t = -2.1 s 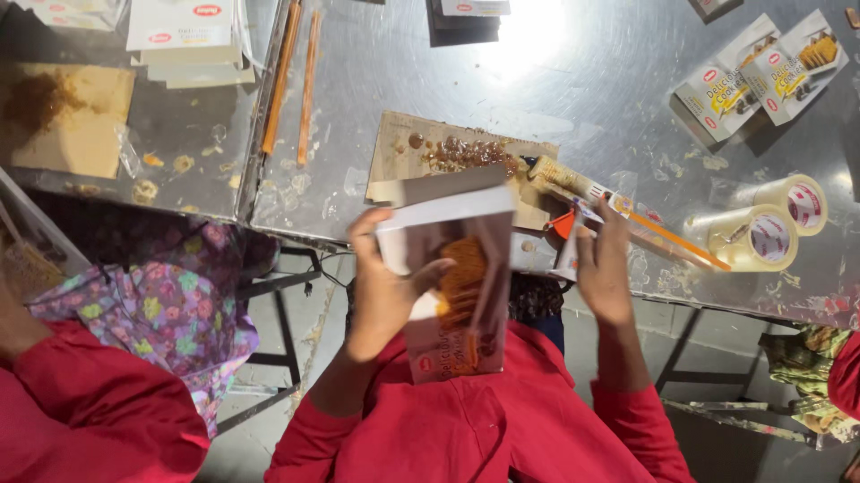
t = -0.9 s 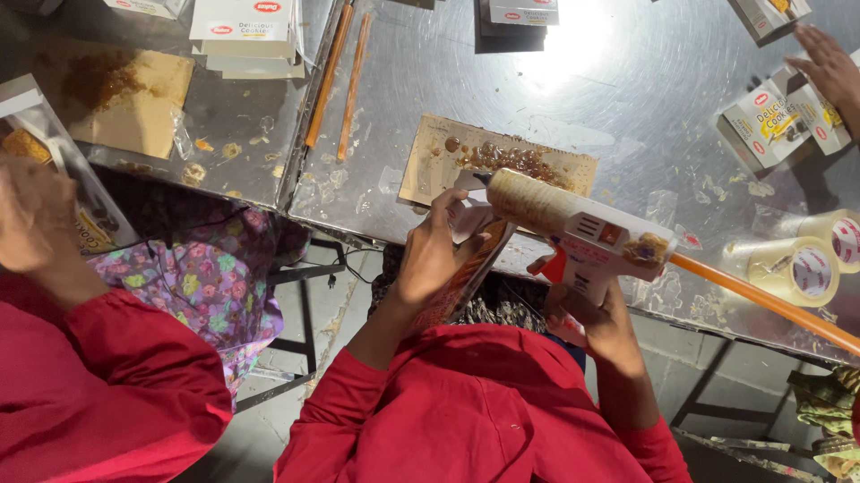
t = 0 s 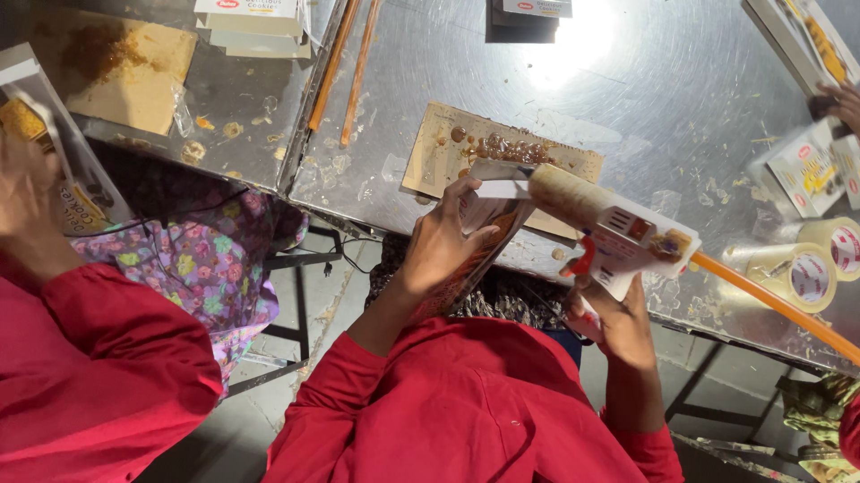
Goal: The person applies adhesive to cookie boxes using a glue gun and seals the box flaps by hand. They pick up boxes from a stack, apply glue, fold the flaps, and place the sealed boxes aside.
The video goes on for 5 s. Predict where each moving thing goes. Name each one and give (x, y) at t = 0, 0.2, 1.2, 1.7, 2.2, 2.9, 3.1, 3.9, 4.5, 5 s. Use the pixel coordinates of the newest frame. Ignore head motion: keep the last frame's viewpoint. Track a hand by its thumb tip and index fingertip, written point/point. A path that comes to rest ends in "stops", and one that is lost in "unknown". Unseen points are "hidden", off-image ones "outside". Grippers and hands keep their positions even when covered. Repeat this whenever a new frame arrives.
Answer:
white hot glue gun: (621, 235) (630, 234) (639, 221) (625, 206) stops
Delicious Cookies box: (477, 241) (483, 242) (483, 237) (521, 283) (517, 293) (520, 292) (521, 286) (818, 116) stops
Delicious Cookies box: (250, 8) (250, 8) (250, 8) (250, 8) (250, 8) (250, 8) (250, 8) outside (538, 353) (561, 339)
left hand: (492, 228)/(465, 178) (495, 228)/(467, 176) (494, 221)/(465, 168) (541, 253)/(502, 187) (503, 221)/(488, 167) (511, 228)/(501, 157) (506, 223)/(491, 155) (235, 18)/(231, 0) (486, 172)/(475, 172) (456, 207)/(461, 189)
right hand: (581, 281)/(588, 247) (588, 279)/(602, 250) (604, 264)/(611, 239) (602, 243)/(605, 211) (576, 243)/(608, 178) (580, 244)/(589, 217) (567, 254)/(590, 213) (777, 166)/(793, 144) (506, 273)/(571, 189) (597, 233)/(571, 208)

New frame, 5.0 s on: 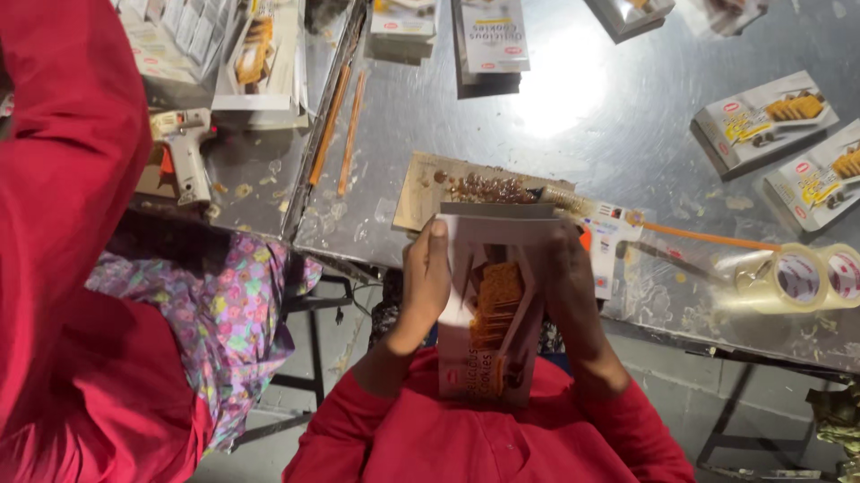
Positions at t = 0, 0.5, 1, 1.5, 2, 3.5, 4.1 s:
white hot glue gun: (605, 225) (605, 225) (612, 226) (609, 224) (553, 240) (601, 250) (615, 245)
Delicious Cookies box: (494, 302) (497, 304) (481, 272) (435, 273) (446, 288) (465, 272) (521, 317)
left hand: (436, 230)/(441, 216) (448, 231)/(456, 237) (471, 272)/(414, 227) (447, 256)/(408, 220) (463, 257)/(430, 212) (472, 262)/(444, 219) (510, 273)/(481, 233)
right hand: (552, 236)/(530, 218) (533, 237)/(525, 232) (605, 257)/(635, 240) (579, 277)/(583, 243) (536, 296)/(521, 254) (576, 296)/(582, 273) (556, 263)/(564, 238)

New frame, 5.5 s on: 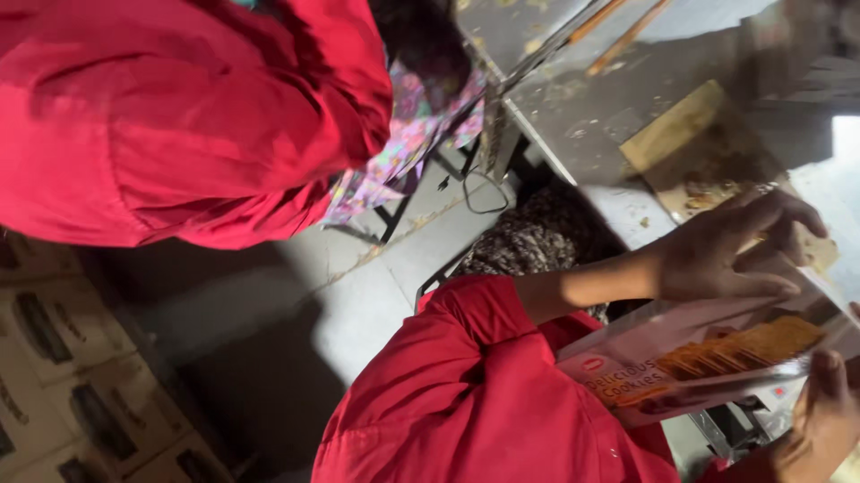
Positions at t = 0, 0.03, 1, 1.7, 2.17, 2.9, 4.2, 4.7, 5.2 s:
Delicious Cookies box: (705, 352) (705, 347) outside outside outside hidden hidden hidden hidden
tall stack of cookie boxes: (813, 92) (813, 92) (813, 92) outside outside outside outside outside outside
left hand: (790, 296)/(819, 230) (794, 294)/(822, 227) (670, 239)/(689, 216) (721, 60)/(728, 29) (700, 120)/(724, 97) outside outside outside outside
right hand: (820, 360)/(795, 364) (811, 359)/(797, 359) outside outside (838, 385)/(834, 350) outside outside outside outside

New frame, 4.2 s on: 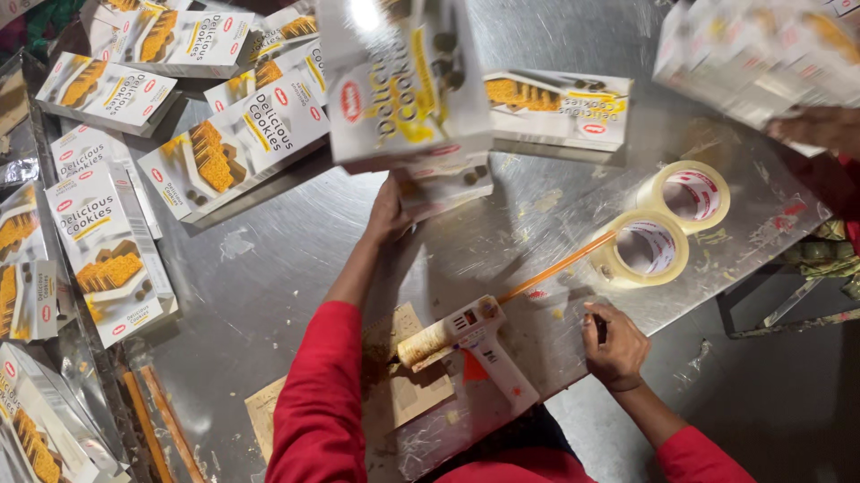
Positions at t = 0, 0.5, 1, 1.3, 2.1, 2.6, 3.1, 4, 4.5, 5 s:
white hot glue gun: (470, 331) (470, 331) (470, 331) (470, 331) (470, 331) (470, 331) (470, 331) (470, 331) (470, 322) (411, 458)
Delicious Cookies box: (47, 429) (47, 429) (47, 429) (47, 429) (42, 468) outside outside outside outside outside
tall stack of cookie boxes: (410, 107) (552, 54) (526, 69) (505, 201) stops
left hand: (432, 210)/(410, 166) (511, 163)/(491, 122) (550, 125)/(516, 72) (497, 205)/(497, 167) (50, 471)/(52, 465) outside outside outside outside outside
right hand: (590, 315)/(591, 307) (592, 310)/(601, 303) (596, 314)/(598, 300) (599, 307)/(605, 296) (564, 337)/(569, 322) outside/(326, 474) outside outside (492, 377)/(489, 342) outside/(420, 464)

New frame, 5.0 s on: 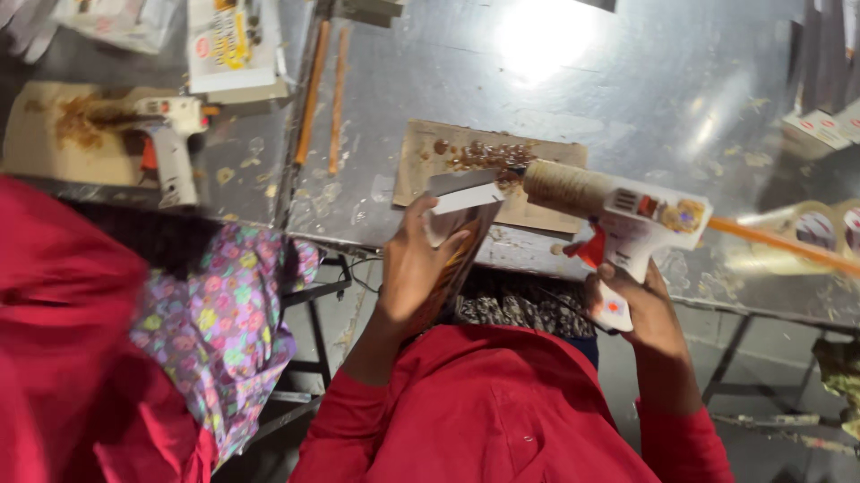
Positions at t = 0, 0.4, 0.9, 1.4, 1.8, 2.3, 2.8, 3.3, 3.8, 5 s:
white hot glue gun: (629, 215) (585, 227) (578, 219) (605, 219) (583, 220) (622, 207) (630, 180) stops
Delicious Cookies box: (450, 248) (455, 252) (459, 251) (467, 241) (466, 243) (470, 233) (530, 278) (524, 296) (523, 295) (600, 222)
left hand: (463, 233)/(423, 195) (471, 232)/(438, 191) (470, 233)/(442, 190) (475, 230)/(438, 187) (464, 232)/(440, 187) (476, 227)/(435, 183) (522, 240)/(484, 201) (514, 237)/(488, 188) (526, 241)/(524, 177) (548, 189)/(535, 132)
right hand: (601, 275)/(594, 238) (559, 287)/(547, 254) (554, 286)/(537, 266) (571, 273)/(567, 248) (554, 281)/(544, 258) (595, 253)/(589, 243) (603, 245)/(618, 203) (590, 244)/(629, 185) (579, 258)/(565, 217) (648, 270)/(675, 246)

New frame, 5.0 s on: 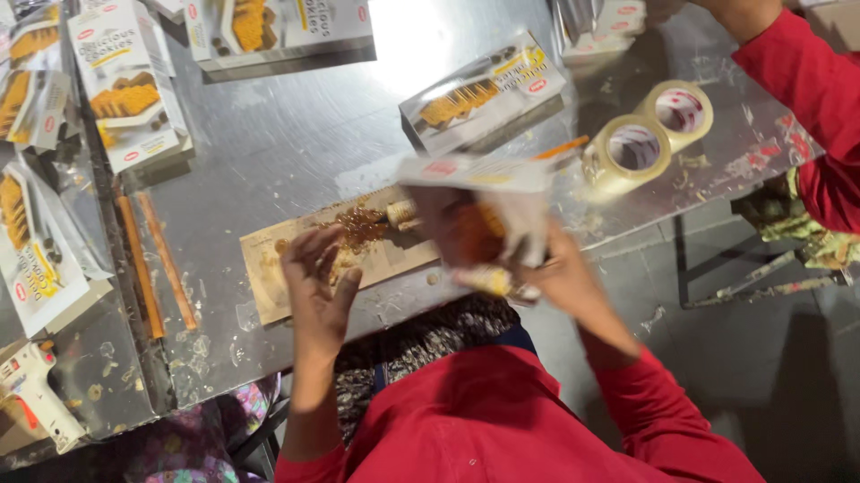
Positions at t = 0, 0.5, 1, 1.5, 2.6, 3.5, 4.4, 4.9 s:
white hot glue gun: (406, 215) (406, 215) (406, 215) (406, 215) (455, 217) (455, 266) (426, 301) (423, 301)
Delicious Cookies box: (481, 221) (678, 143) (553, 61) (526, 47) stops
Delicious Cookies box: (484, 93) (477, 105) (418, 98) (349, 35) (352, 393) (346, 394) (336, 396) (334, 396)
left hand: (362, 267)/(320, 227) (475, 160)/(470, 95) (426, 139)/(401, 84) (397, 142)/(302, 90) (347, 329)/(329, 320) (348, 352)/(335, 330) (329, 346)/(317, 326) (328, 346)/(315, 325)
right hand: (506, 269)/(516, 235) (642, 186)/(694, 144) (572, 88)/(600, 38) (378, 88)/(407, 9) (485, 253)/(492, 223) (471, 310)/(465, 293) (448, 340)/(435, 332) (448, 337)/(431, 331)

